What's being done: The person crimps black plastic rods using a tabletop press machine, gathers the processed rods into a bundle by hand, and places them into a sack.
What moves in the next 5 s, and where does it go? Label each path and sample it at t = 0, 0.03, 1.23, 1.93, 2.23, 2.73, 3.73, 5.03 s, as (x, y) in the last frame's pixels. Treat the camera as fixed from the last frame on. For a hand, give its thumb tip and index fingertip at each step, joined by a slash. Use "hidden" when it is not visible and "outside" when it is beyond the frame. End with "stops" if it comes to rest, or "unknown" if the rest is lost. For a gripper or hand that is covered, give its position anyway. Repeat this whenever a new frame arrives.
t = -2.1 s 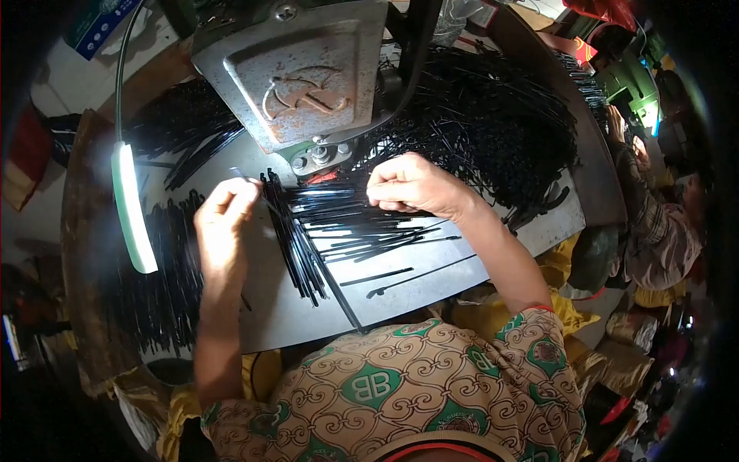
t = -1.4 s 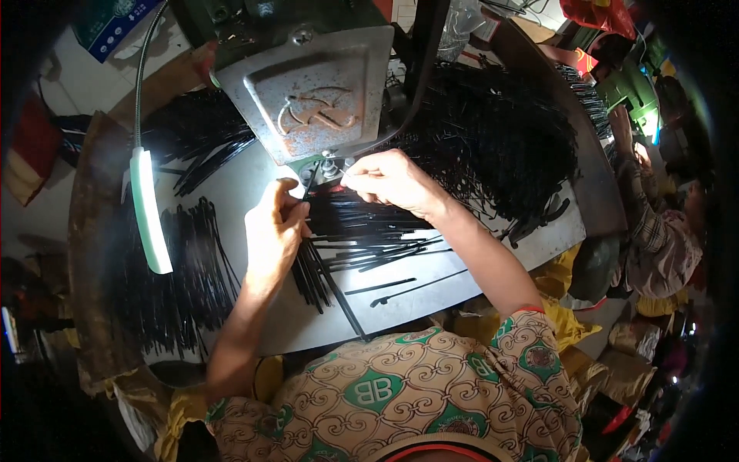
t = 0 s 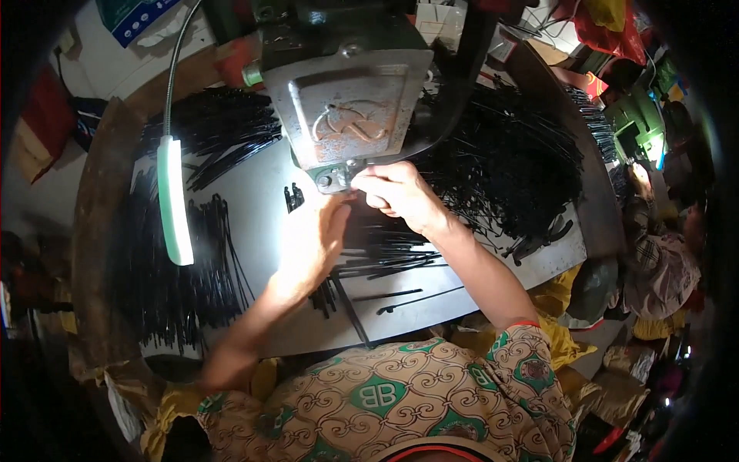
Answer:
black rod (hinged rib): (344, 298) (343, 299) (336, 194) (338, 177) (338, 175) (319, 193) (362, 174) (333, 171)
left hand: (344, 212)/(344, 196) (351, 216)/(350, 201) (332, 201)/(330, 200) (330, 191)/(327, 180) (329, 189)/(327, 178) (302, 222)/(301, 230) (358, 225)/(347, 195) (308, 174)/(323, 180)
right hand: (360, 182)/(356, 191) (361, 182)/(357, 192) (399, 166)/(389, 170) (385, 163)/(379, 161) (385, 164)/(380, 164) (391, 166)/(383, 166) (408, 164)/(400, 165) (398, 156)/(385, 158)

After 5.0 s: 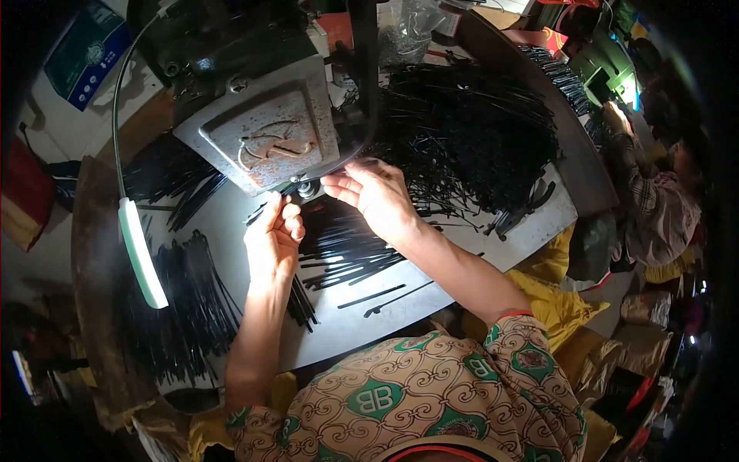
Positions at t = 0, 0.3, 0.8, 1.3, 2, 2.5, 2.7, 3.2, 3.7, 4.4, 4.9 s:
black rod (hinged rib): (294, 188) (292, 189) (324, 218) (304, 256) (298, 259) (300, 259) (299, 259) (301, 259) (302, 258) (306, 259) (292, 264)
thin black wire rod: hidden hidden hidden hidden (390, 251) (381, 234) (381, 233) (381, 235) (359, 250) (342, 259) (314, 270)
left hand: (273, 195)/(288, 198) (271, 196)/(286, 199) (286, 208)/(287, 203) (301, 217)/(299, 216) (301, 217)/(303, 215) (303, 213)/(305, 213) (303, 213)/(306, 212) (305, 213)/(306, 213) (303, 213)/(304, 224) (306, 204)/(304, 213) (295, 210)/(289, 212)
right hand: (354, 158)/(343, 164) (348, 162)/(338, 166) (469, 151)/(466, 141) (415, 161)/(403, 153) (322, 195)/(323, 196) (321, 186)/(331, 200) (320, 185)/(330, 200) (320, 187)/(327, 201) (319, 195)/(321, 205) (311, 189)/(316, 205) (393, 152)/(390, 157)

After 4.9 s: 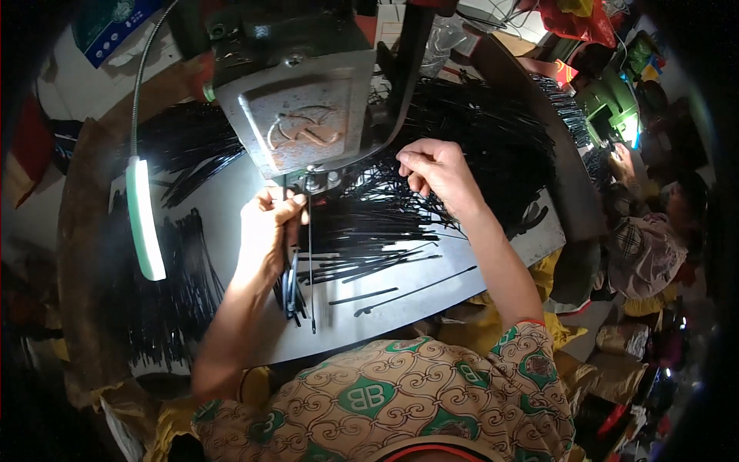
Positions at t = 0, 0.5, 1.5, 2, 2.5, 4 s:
black rod (hinged rib): hidden hidden (299, 207) (296, 191) (289, 199) (367, 195)
left hand: (298, 200)/(292, 202) (274, 247)/(279, 235) (291, 225)/(297, 208) (284, 203)/(283, 194) (287, 210)/(291, 201) (251, 220)/(241, 225)
right hand: (402, 157)/(397, 162) (395, 189)/(389, 182) (360, 195)/(361, 192) (338, 186)/(343, 197) (335, 189)/(329, 191) (369, 182)/(365, 196)

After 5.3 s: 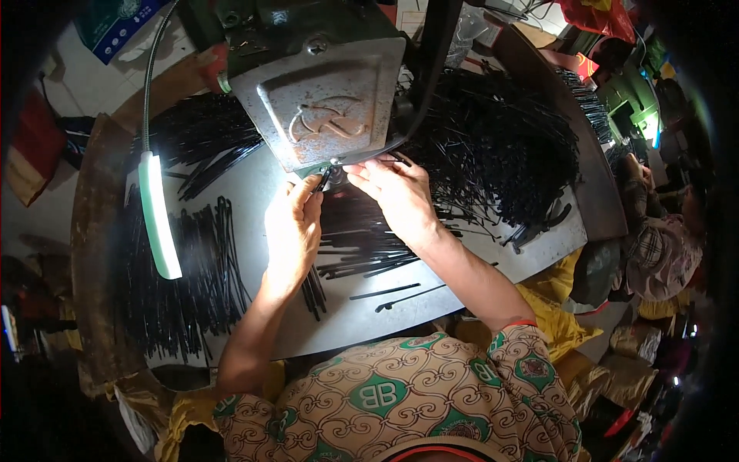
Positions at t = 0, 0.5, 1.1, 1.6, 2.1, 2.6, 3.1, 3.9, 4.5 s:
black rod (hinged rib): (328, 176) (333, 169) (343, 232) (330, 172) (321, 167) (315, 171) (313, 170) (316, 171) (324, 200)
left hand: (318, 196)/(318, 178) (310, 199)/(316, 174) (345, 240)/(350, 251) (350, 225)/(345, 207) (301, 170)/(314, 175) (294, 175)/(309, 180) (295, 174)/(311, 179) (289, 172)/(299, 178) (301, 156)/(312, 165)
right hand: (373, 158)/(365, 157) (375, 160)/(367, 158) (348, 219)/(349, 225) (388, 152)/(373, 154) (377, 150)/(360, 152) (375, 152)/(357, 154) (376, 153)/(360, 153) (364, 158)/(354, 169) (501, 148)/(501, 146)

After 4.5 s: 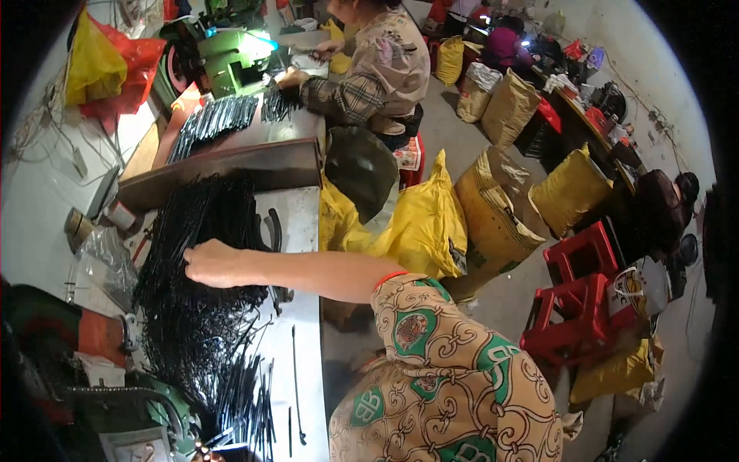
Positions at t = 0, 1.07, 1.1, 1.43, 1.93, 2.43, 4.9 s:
thin black wire rod: hidden hidden hidden (231, 357) (238, 366) (235, 376) (236, 372)
left hand: (182, 443)/(190, 439) outside/(204, 458) outside/(204, 458) outside/(205, 460) outside/(204, 459) outside outside
right hand: (202, 275)/(202, 271) (160, 342)/(158, 327) (161, 343)/(158, 329) (167, 346)/(169, 344) (169, 339)/(183, 345) (178, 336)/(186, 346) (178, 337)/(186, 343)

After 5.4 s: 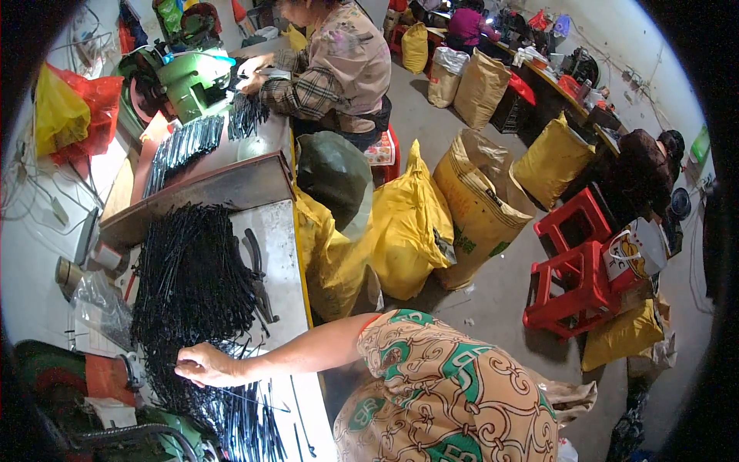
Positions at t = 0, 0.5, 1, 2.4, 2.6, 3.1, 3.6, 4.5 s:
thin black wire rod: (237, 394) (238, 394) (241, 392) (251, 427) (250, 427) (251, 428) (251, 431) (258, 452)
right hand: (177, 370)/(187, 374) (178, 372)/(187, 376) (178, 371)/(187, 376) (208, 449)/(220, 450) (208, 450)/(219, 451) (208, 451)/(221, 451) (210, 452)/(221, 454) (209, 457)/(223, 457)

